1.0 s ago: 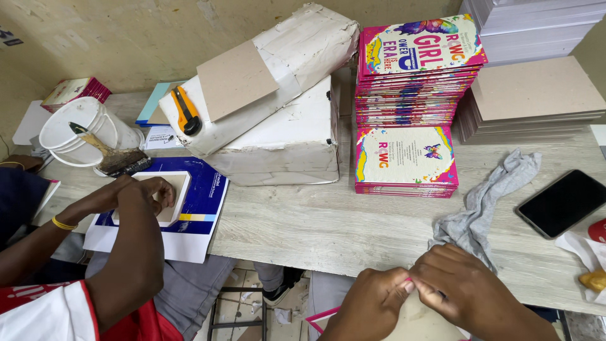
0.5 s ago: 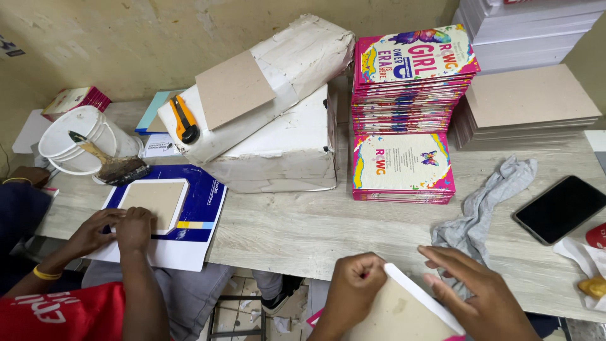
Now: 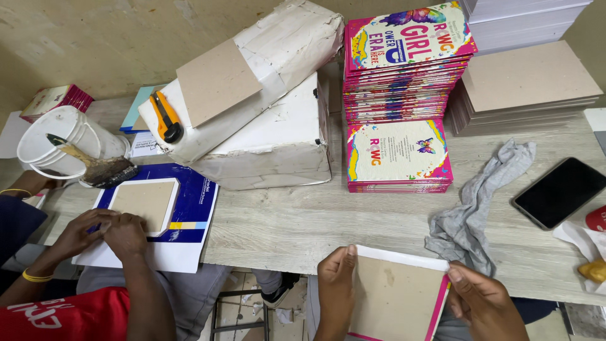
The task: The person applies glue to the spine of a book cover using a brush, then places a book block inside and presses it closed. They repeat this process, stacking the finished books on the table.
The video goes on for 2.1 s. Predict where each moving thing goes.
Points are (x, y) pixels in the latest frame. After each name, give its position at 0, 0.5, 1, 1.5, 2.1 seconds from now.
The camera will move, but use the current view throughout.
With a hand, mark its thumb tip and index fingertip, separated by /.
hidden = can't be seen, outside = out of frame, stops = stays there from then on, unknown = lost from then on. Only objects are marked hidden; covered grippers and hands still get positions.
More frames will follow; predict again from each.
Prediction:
pink-edged cardboard book cover: (396, 298) (400, 306) (374, 270) (372, 278) (367, 280)
grey cloth rag: (476, 204) (476, 204) (476, 204) (476, 204) (467, 190)
left hand: (352, 246)/(344, 275) (368, 273)/(381, 263) (364, 241)/(347, 210) (374, 242)/(375, 221) (361, 256)/(376, 242)
right hand: (451, 272)/(436, 278) (434, 266)/(420, 264) (397, 235)/(397, 221) (388, 254)/(392, 235) (437, 250)/(430, 244)

